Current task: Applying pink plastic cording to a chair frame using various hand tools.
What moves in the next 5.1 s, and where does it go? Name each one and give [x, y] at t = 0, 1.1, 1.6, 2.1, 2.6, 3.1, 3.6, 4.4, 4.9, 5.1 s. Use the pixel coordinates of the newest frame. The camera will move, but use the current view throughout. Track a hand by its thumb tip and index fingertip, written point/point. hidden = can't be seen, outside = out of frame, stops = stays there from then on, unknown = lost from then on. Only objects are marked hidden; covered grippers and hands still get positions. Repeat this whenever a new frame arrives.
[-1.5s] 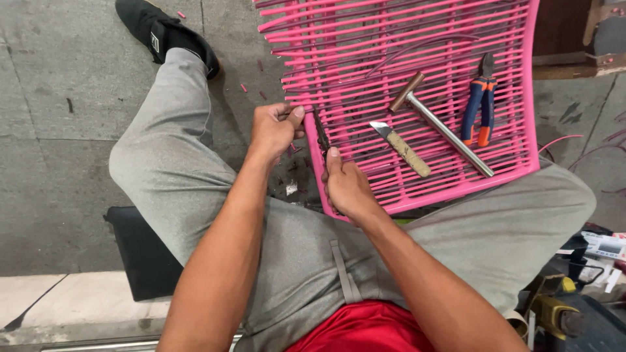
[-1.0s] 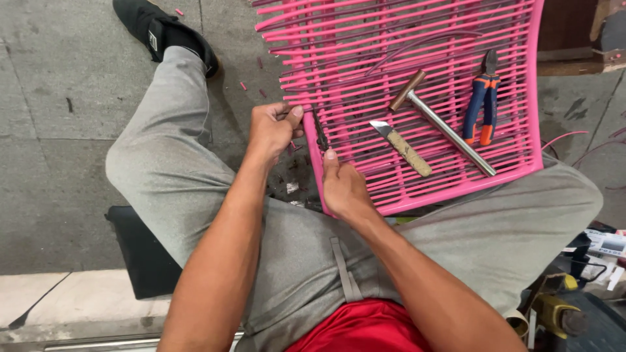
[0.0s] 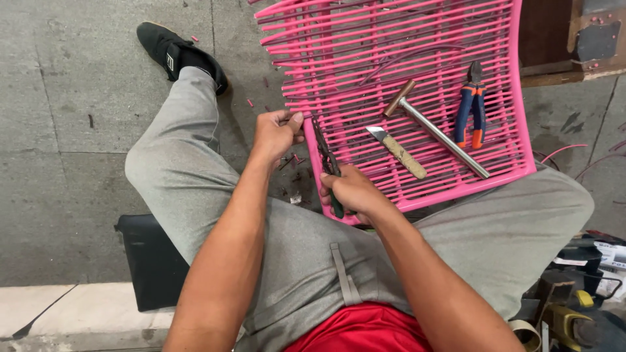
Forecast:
pink corded chair frame: [401, 100] [408, 97] [405, 98] [398, 95] [400, 91] [401, 86] [411, 90] [404, 86] stops
green-handled snips: [330, 164] [387, 183] stops
knife with tape-wrapped handle: [397, 153] [337, 134] [323, 132] [317, 129] [344, 136] [372, 142] [402, 149] [415, 171] stops
small metal hammer: [437, 134] [437, 134] [437, 134] [437, 134] [437, 134] [437, 134] [437, 134] [435, 136] [347, 144] [339, 145]
left hand: [302, 114]/[307, 114] [303, 117]/[307, 118] [303, 116]/[306, 117] [302, 119]/[304, 121] [301, 120]/[304, 119] [301, 121]/[301, 124] [318, 126]/[309, 123] [309, 121]/[307, 117] stops
right hand: [323, 176]/[323, 188] [338, 144]/[339, 128] [330, 150]/[331, 132] [326, 148]/[330, 136] [324, 151]/[326, 139] [321, 164]/[322, 156] [407, 163]/[405, 140] [424, 136]/[432, 127] [346, 155]/[341, 121] [345, 159]/[338, 127]

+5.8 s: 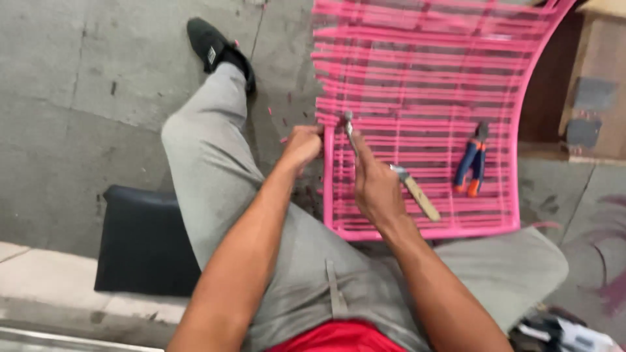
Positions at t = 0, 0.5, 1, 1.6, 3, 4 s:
knife with tape-wrapped handle: [416, 193] [416, 193] [416, 193] [416, 193] [416, 191] [356, 142]
small metal hammer: [355, 147] [350, 142] [446, 156] [465, 160] stops
left hand: [317, 136]/[331, 129] [316, 138]/[328, 128] [334, 130]/[328, 134] [317, 131]/[325, 132] [320, 125]/[314, 130] [312, 125]/[310, 127]
right hand: [355, 163]/[354, 133] [357, 162]/[356, 132] [443, 162]/[451, 154] [461, 162]/[468, 156] [407, 191]/[421, 188] [349, 145]/[346, 127]

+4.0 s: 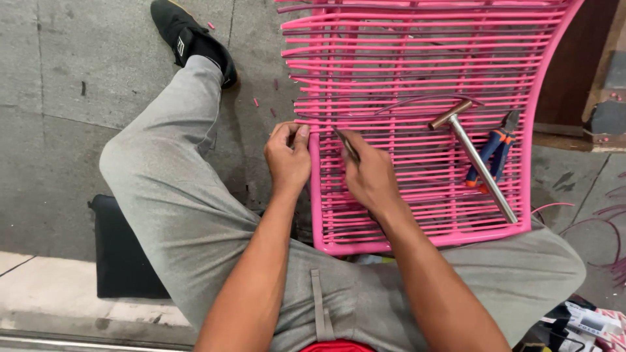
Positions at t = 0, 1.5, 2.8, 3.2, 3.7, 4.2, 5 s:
pink corded chair frame: [419, 122] [417, 128] [423, 136] [422, 141] [424, 144] [423, 145] [420, 139]
green-handled snips: [400, 229] [400, 229] [347, 188] [343, 179] stops
knife with tape-wrapped handle: [353, 154] [371, 180] [420, 166] stops
right hand: [346, 152]/[342, 131] [373, 159]/[358, 155] [335, 196]/[334, 197] [331, 187]/[329, 193] [329, 186]/[327, 191] [326, 182]/[326, 187] [325, 171]/[326, 202]

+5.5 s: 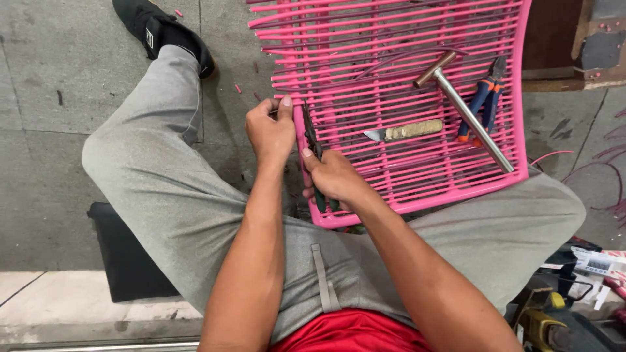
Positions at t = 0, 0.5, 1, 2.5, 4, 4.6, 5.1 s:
pink corded chair frame: [401, 104] [404, 107] [405, 106] [405, 117] [413, 111] [412, 100] [415, 88]
green-handled snips: [316, 153] [319, 150] [317, 148] [313, 144] [330, 174] [411, 222] [389, 240]
small metal hammer: [468, 114] [468, 114] [468, 114] [468, 114] [468, 114] [468, 114] [457, 102]
left hand: [286, 96]/[286, 106] [288, 97]/[287, 108] [291, 96]/[287, 106] [290, 100]/[288, 107] [288, 101]/[289, 102] [302, 107]/[293, 103] [292, 110]/[297, 99]
right hand: [304, 150]/[307, 177] [304, 152]/[316, 185] [313, 148]/[311, 171] [315, 146]/[314, 184] [306, 177]/[326, 198] [413, 186]/[427, 167] [441, 133]/[444, 123]

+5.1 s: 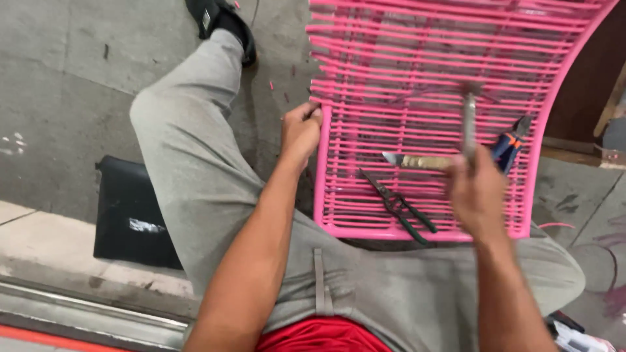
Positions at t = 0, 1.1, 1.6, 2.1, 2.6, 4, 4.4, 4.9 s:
green-handled snips: [396, 203] [396, 203] [396, 203] [396, 203] [396, 203] [389, 170] [381, 152] [361, 147]
small metal hammer: [469, 137] [350, 130] [369, 136] [361, 137] [465, 126] stops
left hand: [319, 110]/[326, 102] [324, 108]/[323, 101] [322, 108]/[321, 98] [320, 109]/[323, 98] [331, 106]/[325, 104] [323, 87]/[322, 95] stops
right hand: [451, 159]/[456, 151] [356, 166]/[358, 129] [363, 162]/[376, 126] [366, 159]/[375, 126] [458, 132]/[471, 119] [364, 178]/[364, 185] [354, 168]/[355, 161] [338, 158]/[335, 164]

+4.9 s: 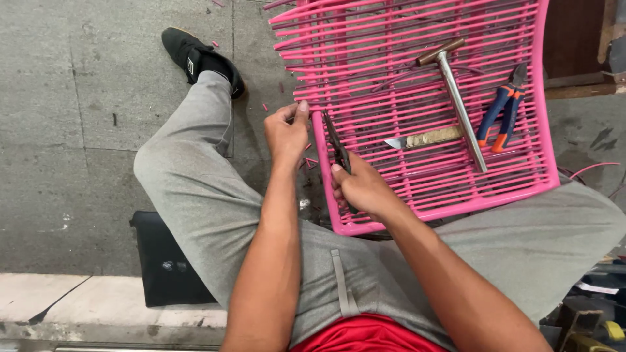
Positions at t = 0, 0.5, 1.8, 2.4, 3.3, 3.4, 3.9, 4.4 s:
green-handled snips: [341, 156] [335, 154] [333, 148] [335, 146] [391, 191] [391, 191] [391, 187] [338, 156]
right hand: [333, 166]/[332, 172] [327, 161]/[326, 168] [338, 142]/[331, 182] [335, 150]/[335, 184] [414, 177]/[415, 166] [429, 157]/[424, 143] [389, 204]/[398, 178] [331, 164]/[327, 166]

